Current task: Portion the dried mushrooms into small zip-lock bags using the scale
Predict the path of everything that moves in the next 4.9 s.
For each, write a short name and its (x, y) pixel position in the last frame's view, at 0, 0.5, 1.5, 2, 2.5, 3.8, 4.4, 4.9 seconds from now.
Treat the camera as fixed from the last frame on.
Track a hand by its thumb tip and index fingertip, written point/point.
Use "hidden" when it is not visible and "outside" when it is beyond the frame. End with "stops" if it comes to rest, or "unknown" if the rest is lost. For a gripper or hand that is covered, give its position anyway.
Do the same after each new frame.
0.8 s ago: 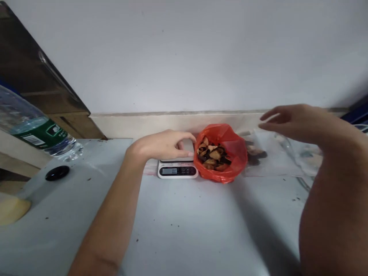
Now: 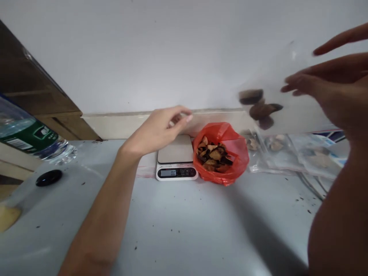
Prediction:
clear zip-lock bag: (285, 96) (188, 122) (186, 145) (183, 140) (181, 138) (194, 114) (212, 115) (223, 123)
left hand: (194, 118)/(195, 119) (165, 104)/(163, 105) (189, 142)/(191, 152) (184, 139)/(188, 146) (170, 128)/(171, 134) (181, 99)/(177, 98) (214, 106)/(199, 100) (242, 116)/(229, 88)

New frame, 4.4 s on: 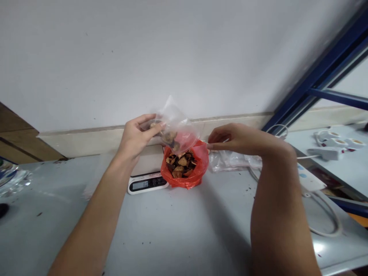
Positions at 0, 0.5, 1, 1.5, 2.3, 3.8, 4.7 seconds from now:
clear zip-lock bag: (175, 129) (186, 135) (193, 130) (192, 130) (177, 123) (64, 158) (107, 176)
left hand: (170, 125)/(161, 118) (187, 134)/(179, 110) (179, 147)/(185, 135) (177, 145)/(181, 135) (174, 130)/(167, 121) (64, 135)/(75, 143) (125, 170)/(128, 156)
right hand: (204, 147)/(208, 148) (197, 142)/(200, 146) (201, 139)/(205, 144) unknown

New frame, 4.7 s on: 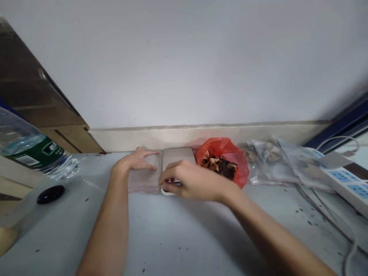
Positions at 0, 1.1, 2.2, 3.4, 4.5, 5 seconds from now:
clear zip-lock bag: (145, 172) (153, 177) stops
clear zip-lock bag: (305, 165) (307, 160) (213, 135) (216, 160) (228, 134) (248, 125)
left hand: (157, 168)/(157, 154) (235, 170)/(235, 178) (190, 112)/(183, 113) (210, 157)/(216, 164) (210, 125)/(210, 123) (221, 128)/(214, 124)

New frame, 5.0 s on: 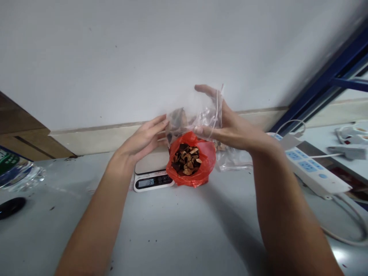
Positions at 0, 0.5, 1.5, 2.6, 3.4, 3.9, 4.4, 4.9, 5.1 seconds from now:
clear zip-lock bag: (194, 117) (184, 131) (196, 119) (153, 121) (106, 171) (115, 177) (111, 172) stops
red plastic bag of dried mushrooms: (191, 160) (191, 160) (191, 160) (191, 160) (191, 160) (191, 160) (195, 158) (196, 150) (193, 161)
left hand: (178, 121)/(176, 118) (177, 119)/(170, 117) (188, 131)/(179, 104) (158, 116)/(149, 115) (91, 161)/(89, 163) (130, 168)/(133, 153) (194, 161)/(189, 163) (199, 174)/(190, 182) (204, 169)/(197, 175)
right hand: (188, 130)/(190, 92) (221, 145)/(228, 147) (202, 137)/(207, 136) (185, 139)/(195, 136) (101, 193)/(107, 196) (114, 208)/(105, 208) (217, 151)/(215, 145) (216, 123)/(220, 120) (236, 134)/(241, 131)

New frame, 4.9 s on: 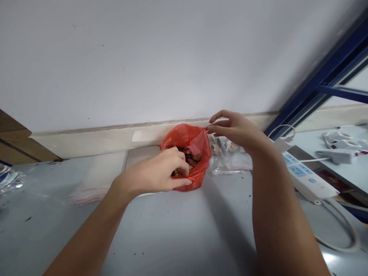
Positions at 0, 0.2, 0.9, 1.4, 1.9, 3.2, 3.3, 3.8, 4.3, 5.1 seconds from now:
clear zip-lock bag: (235, 155) (235, 155) (250, 132) (153, 130) (145, 143) (168, 123) (173, 125) (175, 135) (160, 115) (87, 180)
red plastic bag of dried mushrooms: (187, 156) (185, 166) stops
left hand: (190, 181)/(180, 190) (195, 176)/(188, 182) (186, 157)/(188, 156) (146, 105)/(140, 114) (133, 122)/(132, 108) (142, 111)/(144, 106) (147, 115)/(147, 109) (172, 118)/(169, 121) (153, 106)/(145, 106) (61, 160)/(65, 161)
right hand: (208, 128)/(212, 125) (228, 139)/(234, 136) (255, 132)/(256, 124) (172, 127)/(182, 128) (160, 151)/(176, 151) (172, 142)/(170, 102) (179, 140)/(174, 104) (200, 141)/(198, 129) (180, 136)/(190, 128) (92, 194)/(89, 201)

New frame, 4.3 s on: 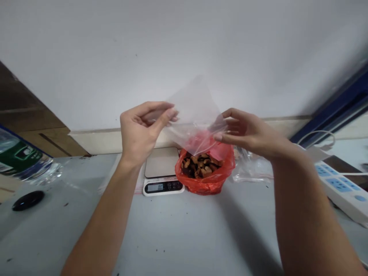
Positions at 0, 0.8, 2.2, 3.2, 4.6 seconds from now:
clear zip-lock bag: (193, 117) (112, 175) (123, 178) stops
clear zip-lock bag: (252, 166) (252, 166) hidden (172, 145) (176, 155)
left hand: (184, 108)/(174, 109) (94, 155)/(95, 156) (210, 155)/(212, 153) (156, 133)/(155, 110) (178, 152)/(174, 158)
right hand: (208, 137)/(215, 131) (118, 188)/(114, 194) unknown

